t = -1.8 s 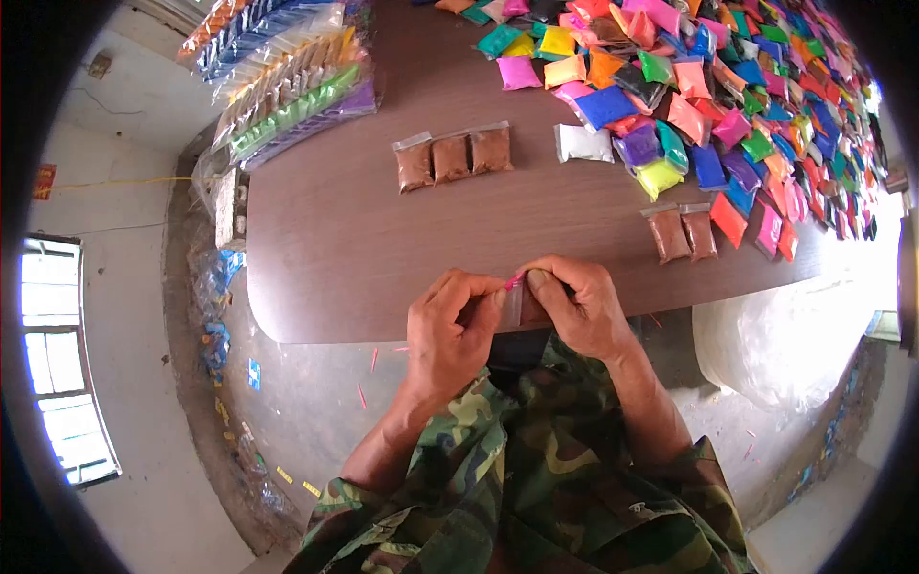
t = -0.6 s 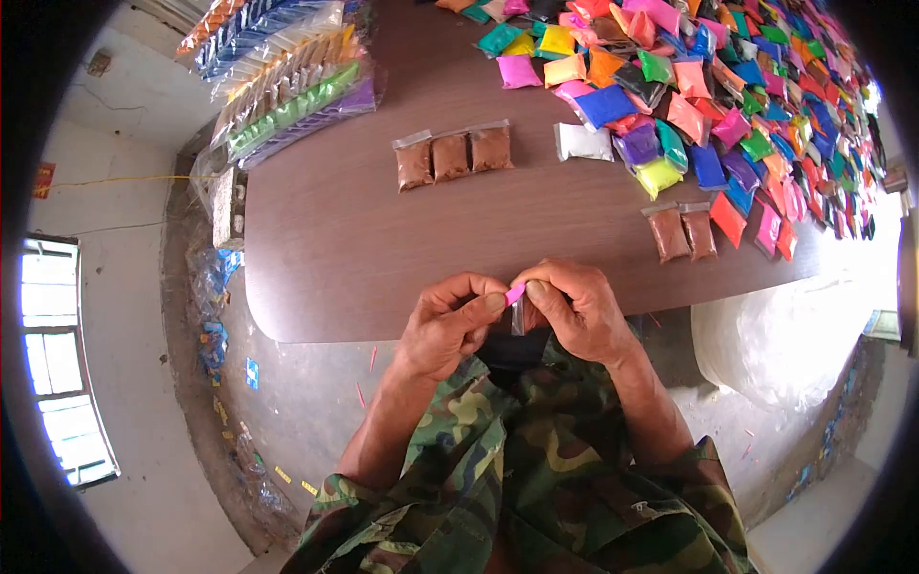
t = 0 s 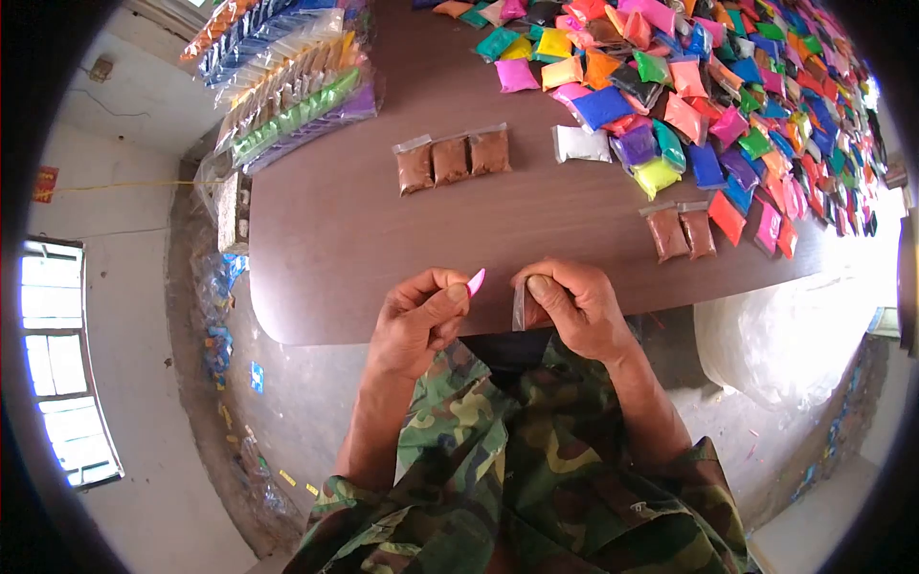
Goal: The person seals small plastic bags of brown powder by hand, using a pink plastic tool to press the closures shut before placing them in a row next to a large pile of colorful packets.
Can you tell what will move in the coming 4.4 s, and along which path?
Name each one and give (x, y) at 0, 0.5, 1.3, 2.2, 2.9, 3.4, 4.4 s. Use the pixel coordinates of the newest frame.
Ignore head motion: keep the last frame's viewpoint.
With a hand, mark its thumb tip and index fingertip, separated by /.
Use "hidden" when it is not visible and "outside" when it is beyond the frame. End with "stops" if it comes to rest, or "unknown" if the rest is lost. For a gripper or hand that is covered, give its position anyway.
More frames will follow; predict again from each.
pink plastic tool: (462, 296) (485, 305) (489, 305) (485, 307) (481, 306) (479, 310) (486, 304)
left hand: (457, 287)/(463, 290) (485, 297)/(487, 297) (490, 299)/(488, 296) (482, 303)/(481, 299) (477, 302)/(477, 301) (477, 306)/(478, 304) (487, 302)/(486, 293)

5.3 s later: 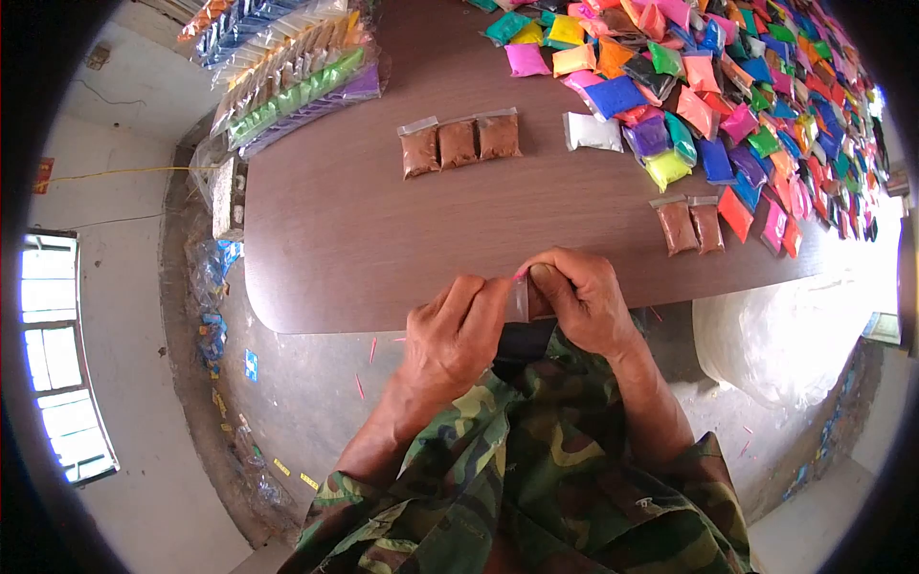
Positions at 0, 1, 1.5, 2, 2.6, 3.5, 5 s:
pink plastic tool: (505, 287) (514, 278) (524, 267) (523, 264) (463, 263) (350, 254) (348, 265)
small bag of brown powder: (533, 297) (536, 293) (539, 287) (539, 282) (549, 281) (566, 252) (528, 232)
left hand: (496, 298)/(502, 285) (510, 295)/(518, 280) (520, 282)/(519, 278) (510, 272)/(510, 267) (460, 263)/(456, 261) (343, 247)/(336, 237) (521, 251)/(517, 250)
right hand: (532, 274)/(528, 275) (539, 261)/(532, 269) (545, 258)/(535, 265) (550, 255)/(541, 262) (561, 253)/(537, 256) (575, 217)/(564, 230) (542, 241)/(541, 224)

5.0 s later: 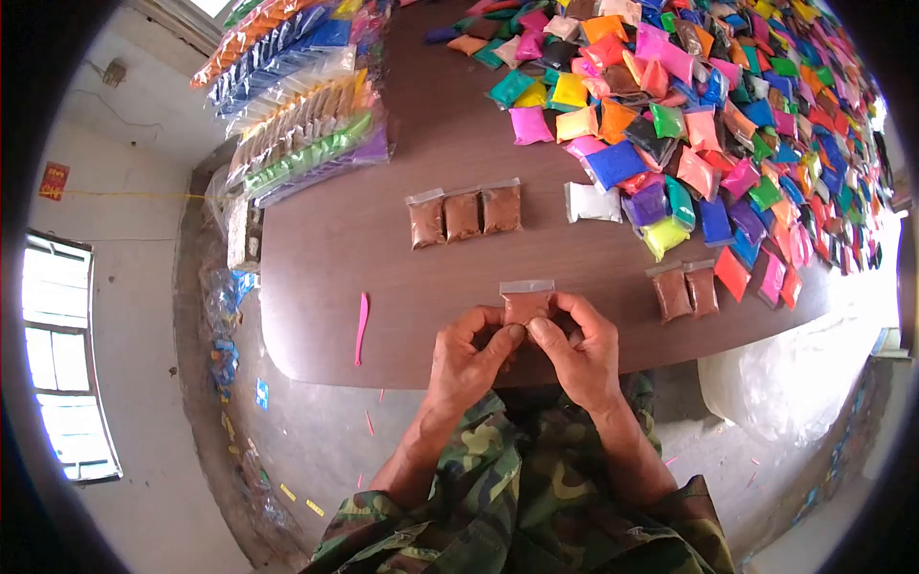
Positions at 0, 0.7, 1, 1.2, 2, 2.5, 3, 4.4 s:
small bag of brown powder: (527, 307) (524, 308) (637, 300) stops
small bag of brown powder: (481, 29) (481, 29) (481, 29) (481, 29) (481, 29) (481, 29) (481, 29) (539, 111)
left hand: (519, 328)/(516, 324) (505, 306)/(516, 310) (520, 326)/(516, 311) (530, 334)/(524, 319) (534, 338)/(531, 324) (536, 341)/(530, 324) (516, 206)/(511, 190) (514, 96)/(537, 98)
right hand: (538, 320)/(539, 300) (548, 340)/(553, 309) (649, 329)/(658, 312) (654, 321)/(664, 310) (625, 331)/(634, 311) (577, 342)/(580, 333) (562, 332)/(565, 323) (568, 326)/(572, 318)

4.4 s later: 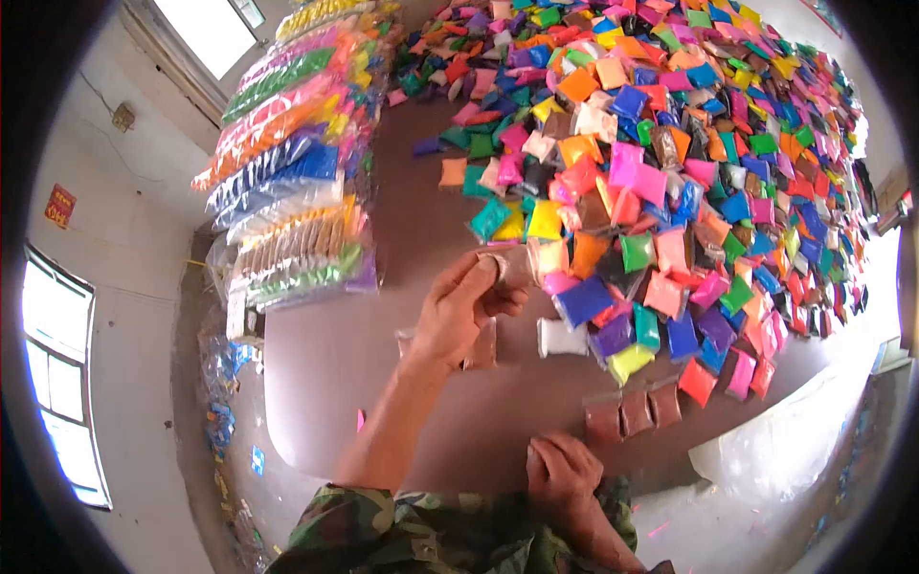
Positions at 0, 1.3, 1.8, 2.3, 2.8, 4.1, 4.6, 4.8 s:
small bag of brown powder: (510, 267) (545, 435) (540, 437) (530, 438) (533, 440) (567, 429) stops
left hand: (485, 258)/(508, 251) (534, 457)/(533, 430) (526, 457)/(528, 437) (507, 466)/(497, 448) (517, 502)/(518, 497) (521, 490)/(518, 491) stops
right hand: (536, 448)/(539, 443) (548, 447)/(540, 438) (543, 446)/(537, 440) (567, 471)/(576, 455) (531, 475)/(530, 468) (598, 470)/(592, 466) (566, 455)/(564, 445) (566, 452)/(564, 444)

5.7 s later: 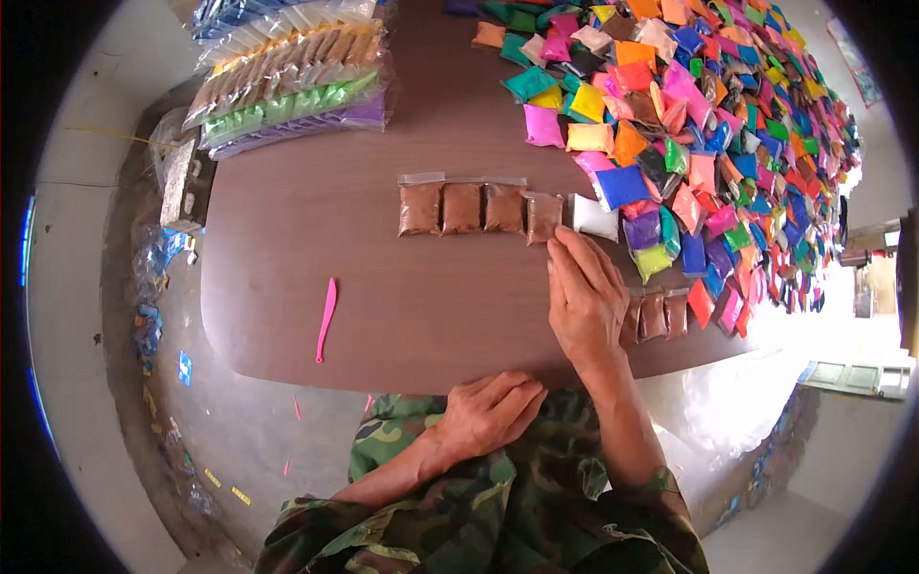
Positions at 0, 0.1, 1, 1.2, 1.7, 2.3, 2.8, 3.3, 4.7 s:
small bag of brown powder: (543, 218) (543, 217) (547, 209) (548, 210) (543, 209) (545, 211) (549, 213) (549, 213) (599, 356)
left hand: (535, 395)/(536, 388) (535, 394)/(536, 388) (534, 396)/(537, 389) (535, 394)/(538, 388) (536, 394)/(537, 390) (541, 399)/(539, 390) (503, 431)/(501, 422) (528, 428)/(526, 420) (591, 358)/(591, 343)
right hand: (558, 262)/(557, 241) (557, 265)/(559, 242) (555, 253)/(559, 224) (566, 270)/(571, 240) (543, 245)/(553, 206) (542, 244)/(554, 208) (553, 365)/(563, 341) (577, 400)/(582, 387) (614, 373)/(607, 352)

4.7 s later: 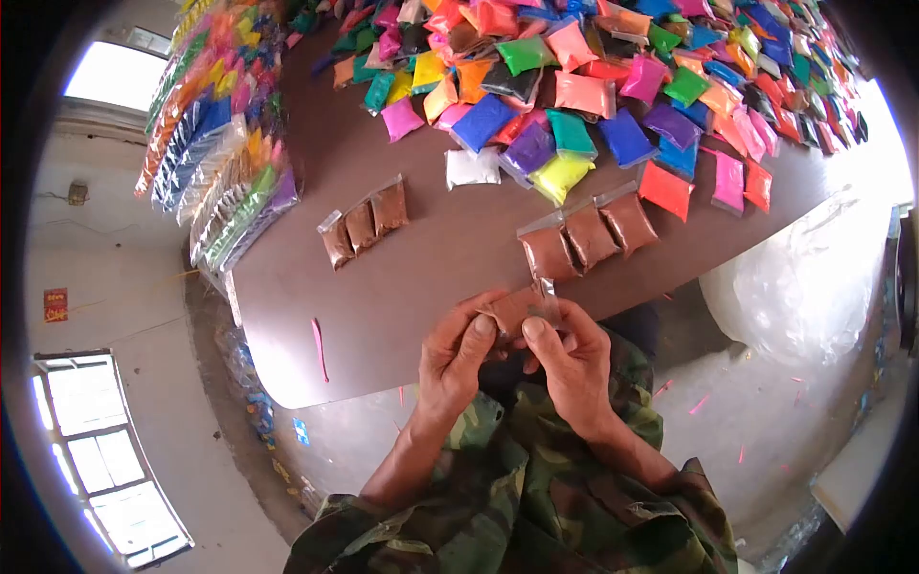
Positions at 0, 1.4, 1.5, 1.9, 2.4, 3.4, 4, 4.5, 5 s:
small bag of brown powder: (521, 309) (465, 315) (462, 314) (463, 320) (443, 327) (439, 327) (437, 328) (443, 326) (453, 324)
left hand: (483, 317)/(500, 298) (446, 342)/(457, 333) (444, 342)/(454, 334) (448, 343)/(453, 338) (423, 326)/(433, 322) (442, 342)/(438, 323) (432, 343)/(436, 328) (446, 346)/(447, 325) (447, 342)/(455, 338)
right hand: (528, 325)/(526, 301) (467, 327)/(463, 306) (466, 325)/(460, 307) (460, 324)/(461, 304) (446, 344)/(451, 330) (455, 337)/(453, 331) (455, 337)/(452, 331) (458, 328)/(455, 320) (469, 324)/(464, 315)

